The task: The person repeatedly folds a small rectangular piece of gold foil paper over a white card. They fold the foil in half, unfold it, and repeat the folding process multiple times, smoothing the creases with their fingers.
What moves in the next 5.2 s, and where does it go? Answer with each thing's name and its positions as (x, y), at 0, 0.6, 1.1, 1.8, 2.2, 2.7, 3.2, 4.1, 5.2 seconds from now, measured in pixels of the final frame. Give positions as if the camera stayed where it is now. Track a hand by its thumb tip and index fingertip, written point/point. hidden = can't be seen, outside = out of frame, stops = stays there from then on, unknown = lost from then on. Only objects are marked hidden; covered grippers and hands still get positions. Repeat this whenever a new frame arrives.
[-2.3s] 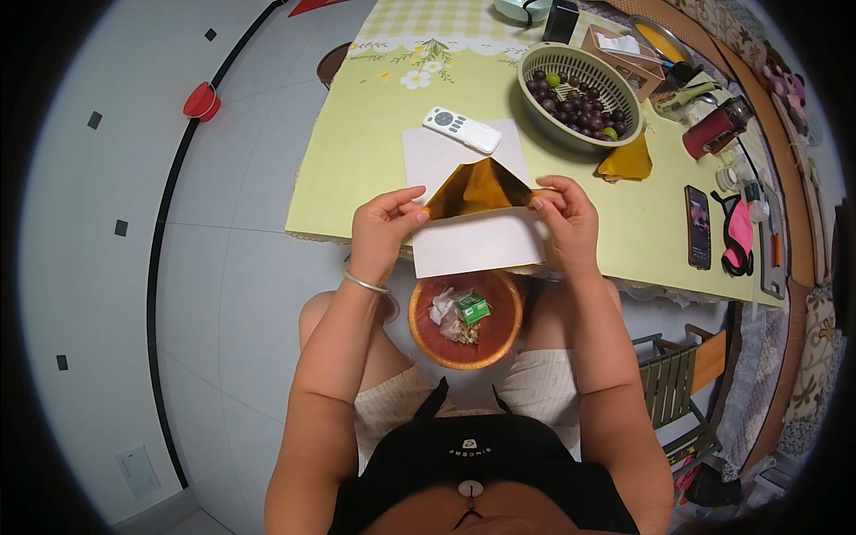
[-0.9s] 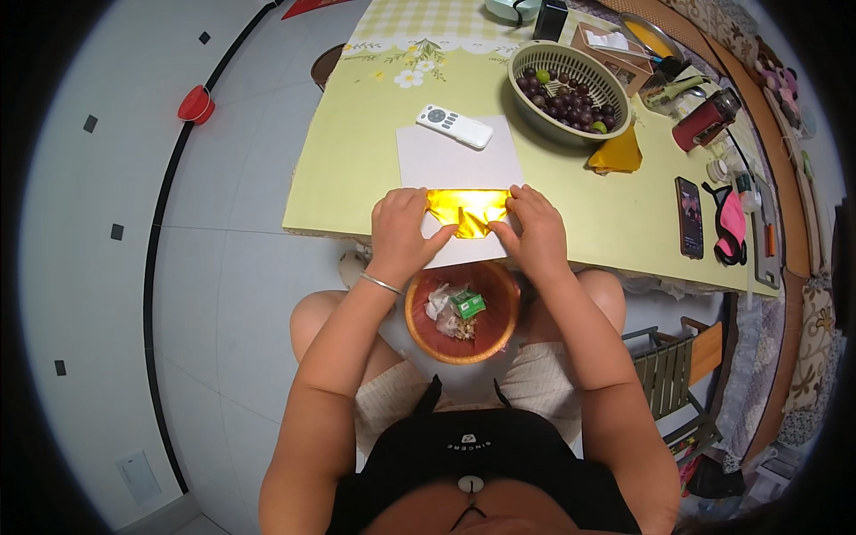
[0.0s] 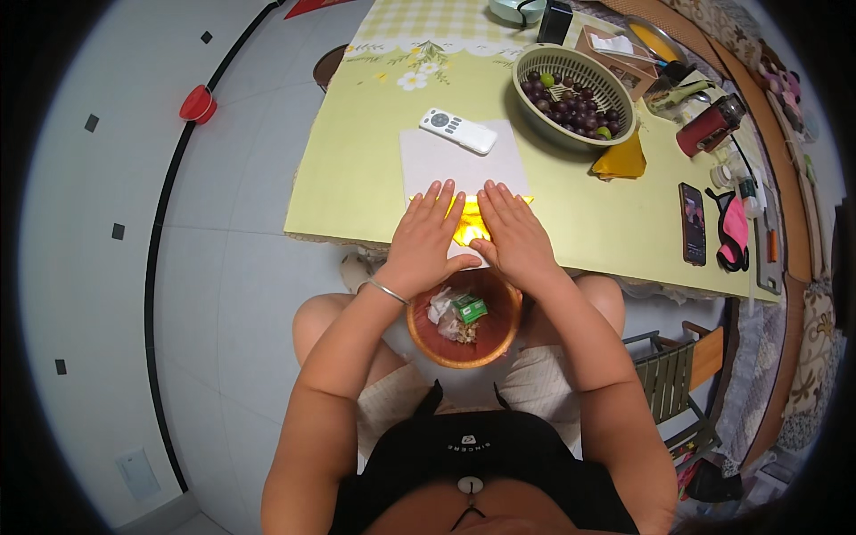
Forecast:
gold foil paper: (469, 219) (479, 220) (484, 255) (495, 229) (479, 172) (641, 149) (650, 159) (507, 174) (668, 150)
left hand: (476, 259)/(464, 196) (463, 258)/(439, 196) (450, 267)/(458, 230) (438, 227)/(464, 203) (460, 196)/(468, 198) (468, 207)/(473, 189) (454, 221)/(461, 207) (474, 222)/(475, 220) (448, 215)/(448, 198)
right hand: (473, 241)/(483, 194) (516, 227)/(521, 191) (527, 230)/(525, 212) (548, 212)/(528, 226) (517, 220)/(512, 202) (626, 176)/(627, 170) (648, 179)/(648, 175) (535, 201)/(524, 186) (646, 176)/(671, 178)

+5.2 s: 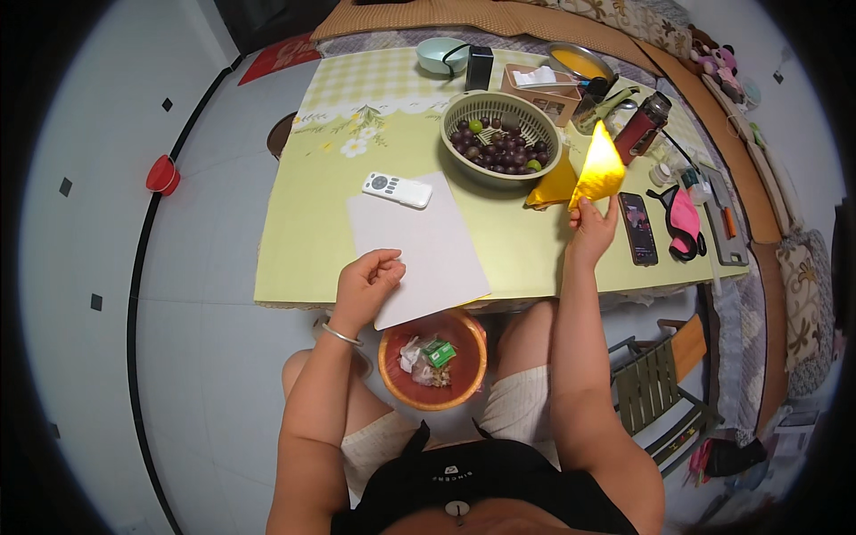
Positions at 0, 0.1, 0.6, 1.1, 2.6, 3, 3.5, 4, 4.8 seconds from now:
gold foil paper: (599, 166) (579, 176) (561, 181) stops
left hand: (399, 270)/(398, 254) (403, 272)/(401, 257) (402, 279)/(401, 261) (417, 325)/(412, 298) (373, 263)/(370, 253) (381, 263)/(387, 247) (427, 319)/(405, 256) (357, 247)/(349, 226) (351, 233)/(348, 233)
right hand: (582, 196)/(608, 191) (572, 193)/(598, 190) (548, 192)/(572, 183) (529, 201)/(528, 191) (459, 227)/(465, 225) (459, 227)/(463, 226) (423, 308)/(430, 249) (464, 231)/(465, 207) (465, 224)/(464, 206)

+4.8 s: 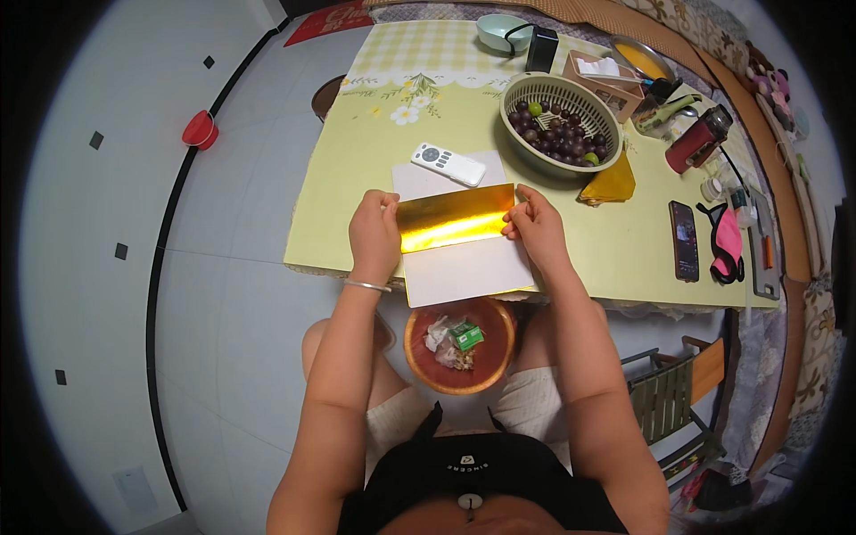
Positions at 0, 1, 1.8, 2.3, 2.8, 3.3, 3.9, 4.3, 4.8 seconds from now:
gold foil paper: (456, 218) (460, 229) (467, 231) (461, 232) (463, 233) (467, 241) (454, 252) (450, 251) (469, 207)
stack of white-backed sheets: (463, 254) (463, 254) (463, 254) (463, 254) (463, 254) (454, 214) (450, 218) (452, 207) (452, 207)
left hand: (393, 204)/(390, 203) (404, 235)/(401, 241) (430, 250)/(449, 237) (454, 266)/(454, 234) (454, 276)/(431, 232) (451, 284)/(432, 249) (429, 265)/(432, 259) (439, 261)/(440, 252) (413, 236)/(410, 219)
right hand: (513, 209)/(513, 190) (516, 216)/(519, 222) (513, 220)/(518, 197) (458, 286)/(462, 229) (481, 269)/(497, 213) (491, 260)/(502, 210) (465, 266)/(457, 241) (464, 254)/(458, 239) (508, 220)/(503, 206)

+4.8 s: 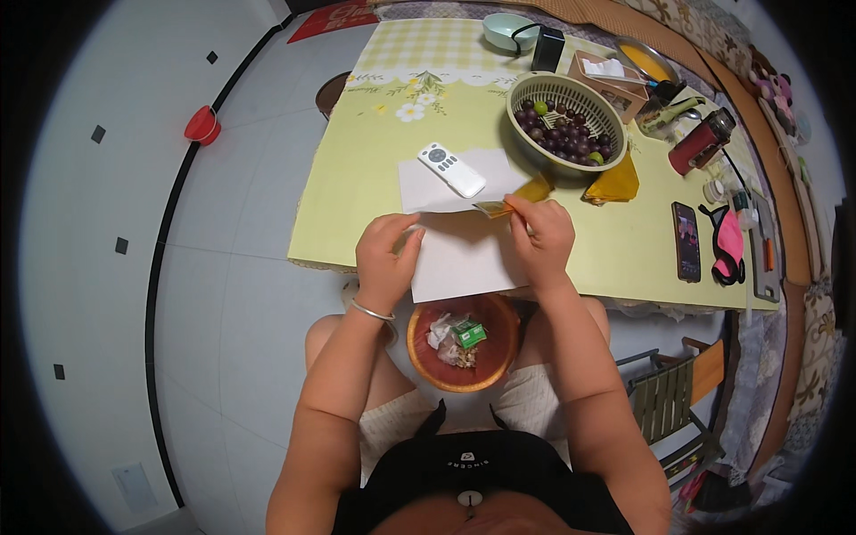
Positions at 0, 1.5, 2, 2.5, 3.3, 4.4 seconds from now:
gold foil paper: (475, 205) (468, 241) (459, 243) (463, 250) (472, 247) (476, 233)
left hand: (418, 233)/(415, 216) (441, 267)/(453, 252) (454, 277)/(443, 229) (449, 328)/(445, 259) (436, 268)/(430, 262) (488, 291)/(473, 229)
right hand: (513, 217)/(509, 204) (510, 246)/(502, 247) (490, 300)/(470, 261) (520, 283)/(505, 274) (518, 250)/(523, 247) (518, 231)/(529, 240)

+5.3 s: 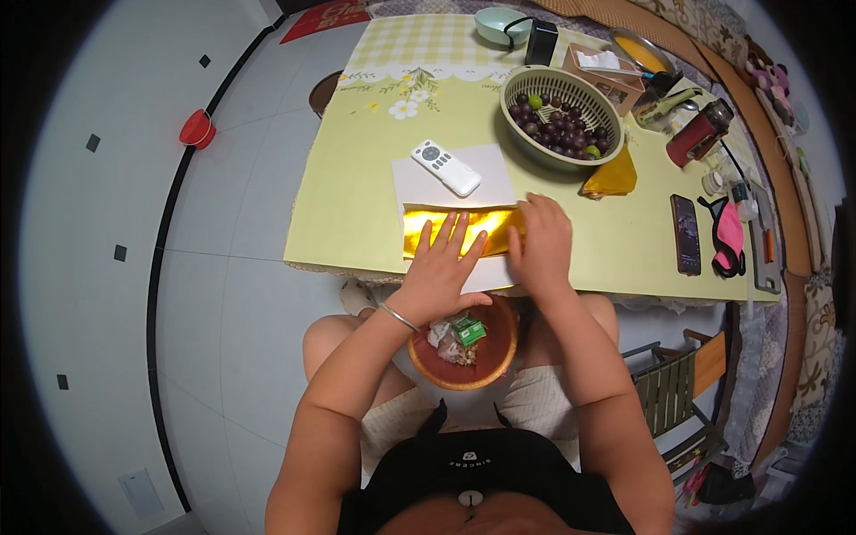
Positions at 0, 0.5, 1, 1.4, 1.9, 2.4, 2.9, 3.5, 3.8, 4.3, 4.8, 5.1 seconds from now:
gold foil paper: (468, 230) (462, 234) (461, 233) (463, 238) (460, 232) (459, 230) (459, 239) (456, 247) (455, 249) (454, 249) stops
left hand: (490, 297)/(479, 232) (472, 297)/(434, 225) (426, 257)/(383, 205) (459, 283)/(457, 260) (469, 263)/(459, 261) (467, 261)/(457, 267) (409, 261)/(422, 247) (419, 282)/(430, 268) (407, 280)/(417, 271) (422, 266)/(424, 255) (420, 248)/(419, 215) (420, 247)/(419, 216)
right hand: (506, 231)/(520, 206) (465, 287)/(483, 223) (492, 295)/(513, 232) (510, 293)/(507, 269) (500, 262)/(503, 242) (458, 317)/(477, 248) (470, 329)/(453, 269) (491, 306)/(477, 275) (494, 301)/(479, 278) (456, 281)/(473, 270) (458, 271)/(468, 269) (460, 269)/(460, 244)

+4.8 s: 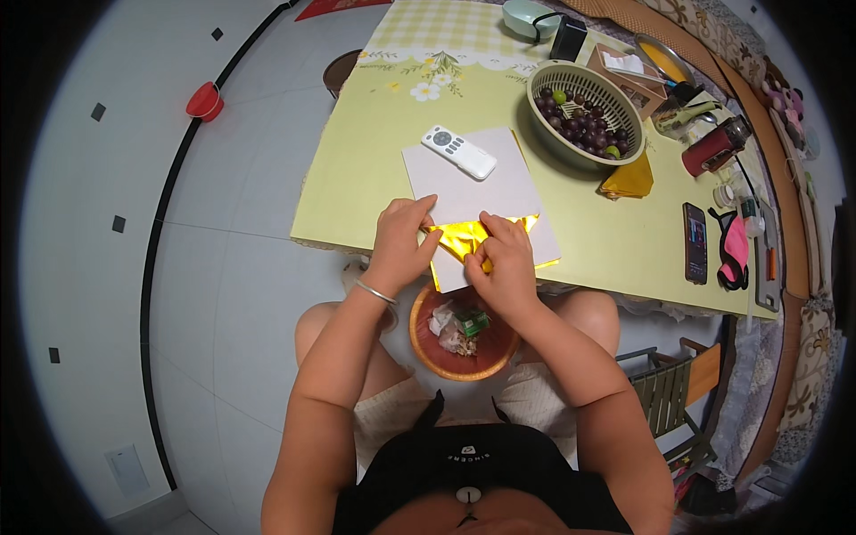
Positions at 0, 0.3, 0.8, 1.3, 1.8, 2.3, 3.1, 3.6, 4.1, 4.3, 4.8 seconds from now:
gold foil paper: (465, 237) (463, 238) (462, 238) (463, 237) (467, 236) (477, 243) (484, 248) (486, 249) (484, 247) (482, 249) (478, 231)
left hand: (434, 233)/(435, 199) (433, 232)/(435, 200) (436, 231)/(435, 204) (443, 269)/(445, 236) (445, 275)/(457, 240) (457, 253)/(449, 240) (462, 238)/(467, 222) (466, 274)/(472, 228) (462, 310)/(487, 261) (444, 271)/(453, 239) (427, 240)/(427, 232)
right hand: (471, 259)/(482, 258) (473, 257)/(475, 232) (473, 255)/(468, 228) (469, 259)/(468, 228) (466, 260)/(467, 227) (512, 229)/(510, 207) (512, 230)/(502, 209) (503, 249)/(505, 208) (499, 276)/(507, 208) (511, 281)/(508, 219) (525, 245)/(524, 229)

